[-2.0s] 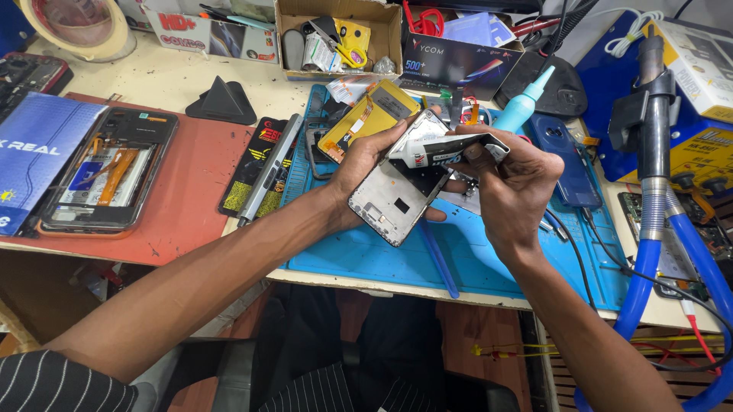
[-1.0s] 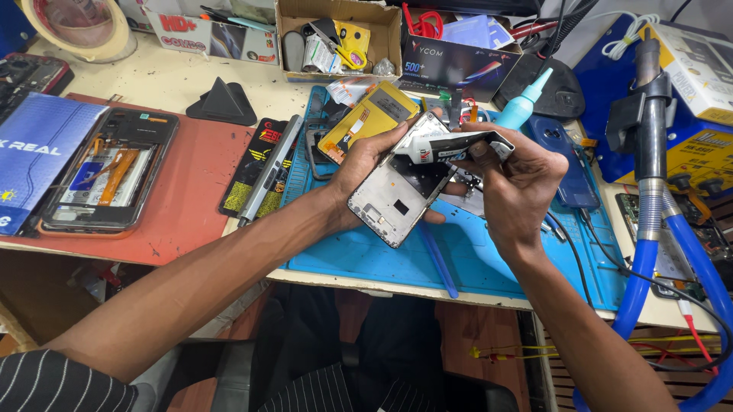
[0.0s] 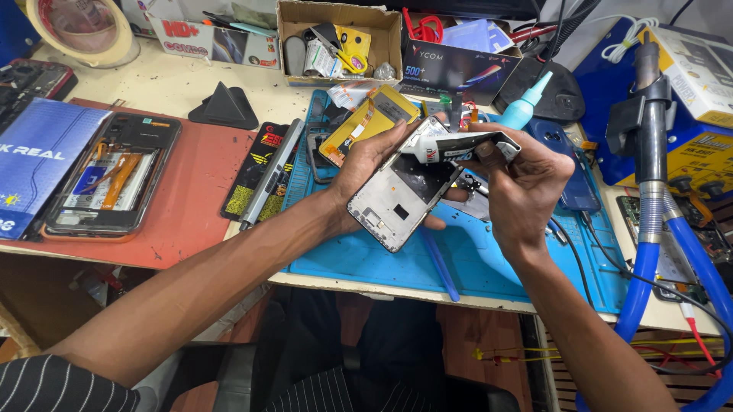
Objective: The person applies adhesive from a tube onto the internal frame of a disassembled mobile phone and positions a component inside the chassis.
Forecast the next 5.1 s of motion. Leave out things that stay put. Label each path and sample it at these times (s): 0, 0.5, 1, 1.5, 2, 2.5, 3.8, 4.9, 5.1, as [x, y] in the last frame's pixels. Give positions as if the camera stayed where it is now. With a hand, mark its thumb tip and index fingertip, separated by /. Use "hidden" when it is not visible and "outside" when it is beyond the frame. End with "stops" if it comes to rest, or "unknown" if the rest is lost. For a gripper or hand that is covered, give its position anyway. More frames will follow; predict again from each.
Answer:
black and white adhesive tube: [459, 148] [463, 146] [467, 143] [471, 139] [473, 138] [475, 138] [481, 135] [485, 132] [488, 131]
right hand: [484, 146]/[475, 125] [485, 139]/[477, 125] [488, 137]/[481, 123] [492, 137]/[486, 121] [493, 135]/[488, 119] [495, 132]/[489, 118] [498, 124]/[493, 114] [503, 123]/[500, 111] [505, 122]/[502, 110]

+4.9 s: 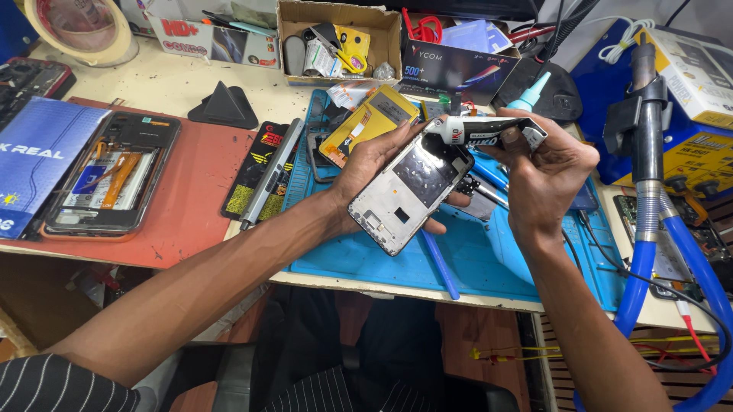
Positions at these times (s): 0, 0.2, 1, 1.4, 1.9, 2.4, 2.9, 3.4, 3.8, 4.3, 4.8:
silver and black phone chassis: [410, 188] [410, 188] [411, 189] [410, 189] [410, 188] [411, 189] [410, 188] [405, 186] [411, 198] [420, 198] [423, 199]
black and white adhesive tube: [486, 132] [489, 130] [495, 128] [496, 126] [497, 126] [500, 125] [501, 125] [512, 118] [470, 127] [448, 138] [442, 140]
left hand: [403, 115]/[453, 124] [401, 115]/[452, 123] [404, 117]/[453, 122] [405, 118]/[453, 126] [405, 117]/[454, 126] [404, 117]/[453, 128] [405, 117]/[453, 130] [394, 112]/[446, 125] [352, 108]/[397, 123] [352, 103]/[429, 108] [355, 98]/[432, 105]
right hand: [503, 122]/[500, 110] [505, 122]/[502, 110] [511, 119]/[510, 107] [518, 125]/[516, 105] [516, 120]/[514, 106] [522, 119]/[518, 105] [522, 120]/[519, 106] [528, 113]/[522, 102] [489, 123]/[477, 108] [464, 133]/[457, 118] [459, 135]/[452, 123]

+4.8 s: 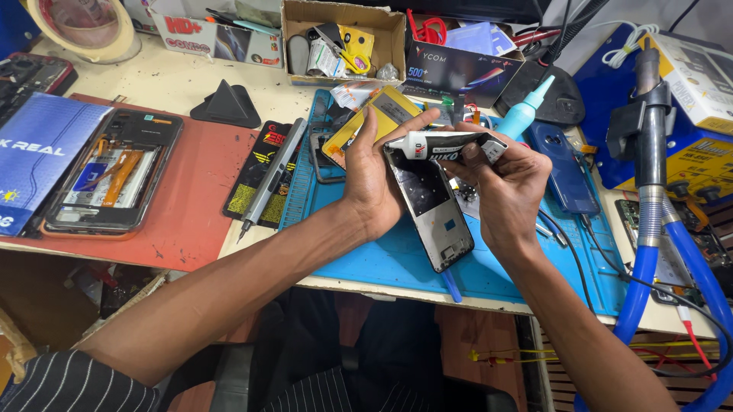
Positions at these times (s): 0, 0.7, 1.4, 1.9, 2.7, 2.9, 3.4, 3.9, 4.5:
black and white adhesive tube: [449, 147] [452, 146] [452, 146] [458, 145] stops
right hand: [466, 142]/[459, 129] [469, 141]/[464, 127] [470, 141]/[465, 126] [473, 139]/[468, 124] stops

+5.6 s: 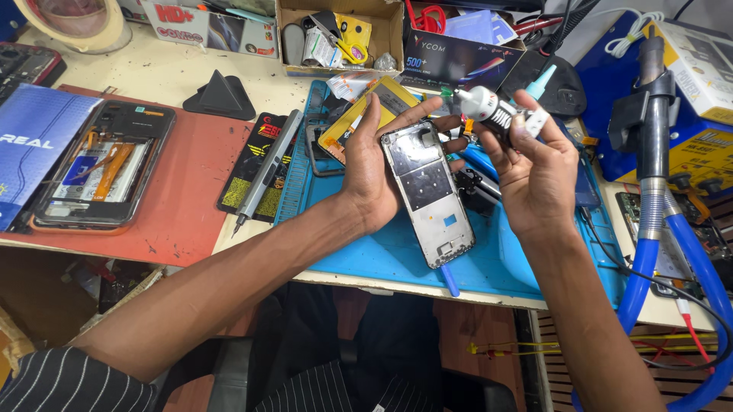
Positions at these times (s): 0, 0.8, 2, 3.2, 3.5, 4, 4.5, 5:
silver and black phone chassis: [427, 196] [401, 188] [424, 213] [411, 189] [409, 186] [410, 185] [409, 184] [404, 174]
black and white adhesive tube: [500, 113] [513, 135] [485, 164] [485, 164] [485, 164] [485, 164] hidden hidden
left hand: [366, 92]/[442, 97] [369, 89]/[416, 107] [419, 124]/[461, 134] [403, 100]/[439, 110] [395, 101]/[429, 108] [394, 96]/[428, 106] [398, 94]/[429, 106] [383, 91]/[422, 90]
right hand: [518, 120]/[515, 94] [501, 134]/[504, 117] [481, 113]/[481, 105] [511, 102]/[513, 112] [452, 140]/[453, 129] [441, 142]/[438, 127] [436, 137]/[435, 123] [466, 123]/[442, 151]

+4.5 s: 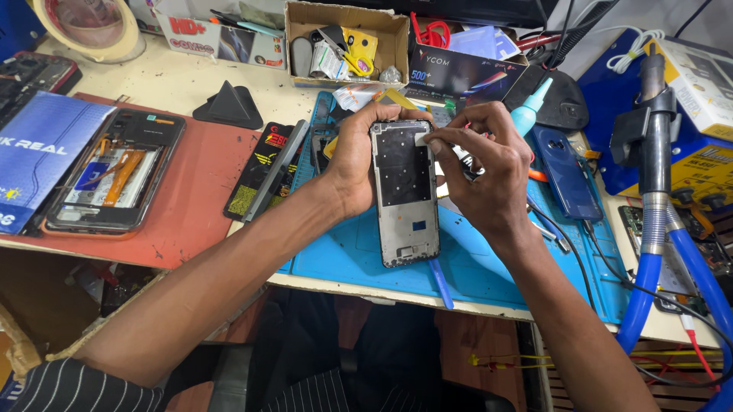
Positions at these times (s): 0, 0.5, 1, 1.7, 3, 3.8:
silver and black phone chassis: [405, 193] [400, 183] [393, 170] [388, 170] [411, 155] [421, 177]
left hand: [395, 105]/[425, 117] [380, 102]/[418, 101] [364, 90]/[400, 86] [361, 89]/[397, 87] [360, 92]/[429, 104] [388, 110]/[453, 127]
right hand: [432, 147]/[430, 133] [462, 133]/[439, 161] [444, 142]/[400, 162] [426, 230]/[397, 158] [451, 147]/[423, 147] [494, 116]/[476, 158]

